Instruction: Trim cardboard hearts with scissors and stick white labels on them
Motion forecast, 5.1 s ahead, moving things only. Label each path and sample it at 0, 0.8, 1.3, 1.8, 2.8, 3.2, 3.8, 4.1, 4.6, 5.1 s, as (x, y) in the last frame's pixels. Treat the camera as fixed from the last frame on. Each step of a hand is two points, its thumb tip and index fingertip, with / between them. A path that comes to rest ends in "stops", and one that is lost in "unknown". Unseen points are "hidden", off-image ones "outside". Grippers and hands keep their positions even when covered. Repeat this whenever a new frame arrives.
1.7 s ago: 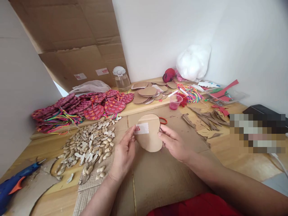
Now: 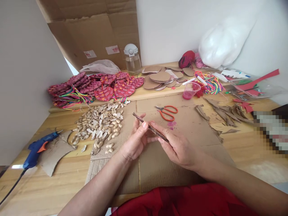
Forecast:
stacked cardboard hearts with white label: (151, 128) (153, 128) (155, 127) (158, 130) (156, 127) (152, 122) (155, 128) (155, 128) (159, 125) (152, 119)
left hand: (147, 122)/(146, 114) (146, 119)/(142, 113) (146, 120)/(137, 104) (147, 123)/(146, 114) (147, 123)/(144, 120) (144, 118)/(143, 114) (149, 124)/(142, 115) (148, 120)/(144, 115) (151, 133)/(161, 125) (141, 118)/(140, 113)
right hand: (161, 141)/(152, 124) (162, 139)/(153, 124) (166, 125)/(158, 115) (170, 124)/(163, 117) (169, 122)/(162, 117) (160, 128)/(157, 128) (161, 125)/(161, 130) (161, 126)/(162, 131) (165, 122)/(165, 128) (177, 109)/(173, 116)

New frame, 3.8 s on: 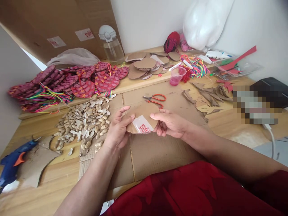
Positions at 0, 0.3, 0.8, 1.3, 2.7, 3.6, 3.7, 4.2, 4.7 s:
stacked cardboard hearts with white label: (143, 119) (143, 119) (147, 115) (138, 110) (146, 113) (146, 113) (146, 113) (147, 114) (149, 109)
left hand: (137, 115)/(129, 107) (135, 112)/(131, 107) (139, 125)/(147, 115) (126, 111)/(126, 106) (139, 114)/(139, 109) (139, 114)/(135, 104) (139, 115)/(136, 105) (140, 115)/(135, 104) (129, 109)/(133, 104)
right hand: (149, 115)/(149, 120) (149, 116)/(151, 120) (153, 112)/(154, 117) (162, 96)/(160, 103) (152, 111)/(155, 112) (151, 110)/(152, 106) (151, 111)/(152, 106) (147, 117)/(150, 119) (152, 111)/(155, 115)

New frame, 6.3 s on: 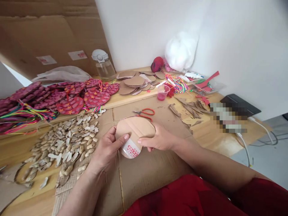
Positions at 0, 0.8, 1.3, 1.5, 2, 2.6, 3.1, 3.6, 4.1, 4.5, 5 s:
stacked cardboard hearts with white label: (135, 134) (133, 132) (132, 131) (131, 131) (132, 129) (136, 126) (137, 126) (133, 138) (127, 131) (125, 133) (127, 136)
left hand: (130, 134)/(127, 124) (127, 131)/(122, 120) (125, 130)/(122, 121) (125, 131)/(121, 123) (105, 122)/(122, 122) (120, 129)/(124, 121) (127, 142)/(126, 120) (128, 141)/(132, 136) (125, 132)/(122, 131) (124, 133)/(121, 128) (126, 133)/(124, 127)
right hand: (137, 142)/(135, 133) (139, 135)/(133, 125) (137, 133)/(137, 134) (136, 131)/(140, 135) (139, 128)/(143, 131) (142, 122)/(148, 127) (144, 121)/(150, 126) (138, 126)/(141, 137) (137, 139)/(132, 130) (136, 141)/(141, 142) (137, 137)/(143, 143)

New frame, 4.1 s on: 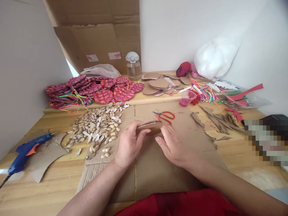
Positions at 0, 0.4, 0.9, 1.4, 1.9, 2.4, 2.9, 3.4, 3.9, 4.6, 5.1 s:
stacked cardboard hearts with white label: (149, 128) (148, 130) (150, 133) (153, 133) (154, 135) (158, 144) (152, 135) (153, 147) (151, 144) (149, 141) (149, 140)
left hand: (147, 128)/(145, 127) (148, 129)/(145, 124) (150, 129)/(148, 123) (150, 135)/(153, 133) (144, 136)/(155, 132) (159, 143)/(159, 122) (146, 129)/(142, 127) (158, 147)/(162, 141) (159, 149)/(159, 136) (155, 142)/(153, 130) (154, 142)/(153, 130)
right hand: (158, 138)/(154, 128) (157, 139)/(161, 142) (158, 136)/(162, 143) (165, 132)/(159, 122) (162, 131)/(157, 129) (164, 147)/(166, 145) (159, 135)/(160, 136) (158, 143)/(167, 143) (157, 137)/(163, 139) (165, 118)/(167, 114) (167, 120)/(171, 121)

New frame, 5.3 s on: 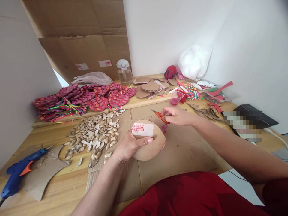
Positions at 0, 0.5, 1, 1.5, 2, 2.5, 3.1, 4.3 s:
stacked cardboard hearts with white label: (148, 140) (151, 142) (151, 143) (151, 144) (151, 144) (152, 144) (149, 141) (153, 132)
red-handled scissors: (161, 116) (164, 128) (167, 130) (168, 131) (168, 129) (167, 130) (165, 119) (167, 118)
left hand: (154, 140)/(151, 131) (156, 143)/(154, 131) (156, 144)/(154, 131) (156, 146)/(155, 133) (156, 145)/(155, 133) (157, 147)/(155, 133) (155, 141)/(152, 131) (143, 125)/(144, 126)
right hand: (163, 118)/(162, 119) (165, 132)/(171, 129) (168, 133)/(178, 132) (168, 132)/(180, 133) (169, 131)/(179, 132) (169, 132)/(179, 131) (165, 121)/(169, 124) (160, 128)/(159, 131)

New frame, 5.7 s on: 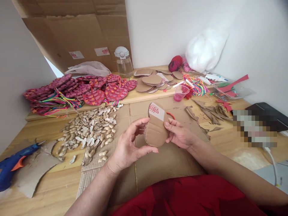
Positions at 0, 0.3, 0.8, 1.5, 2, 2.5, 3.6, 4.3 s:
stacked cardboard hearts with white label: (157, 125) (157, 125) (158, 127) (158, 125) (157, 128) (154, 129) (144, 134) (147, 136)
left hand: (157, 151)/(148, 120) (157, 151)/(148, 120) (158, 153)/(149, 122) (153, 149)/(147, 123) (145, 132)/(145, 131) (144, 131)/(142, 133) (145, 128)/(139, 120) (148, 133)/(142, 122)
right hand: (164, 124)/(160, 123) (164, 124)/(161, 123) (166, 124)/(161, 123) (166, 122)/(161, 121) (164, 125)/(158, 119) (162, 129)/(157, 126) (159, 139)/(161, 135) (158, 135)/(158, 136)

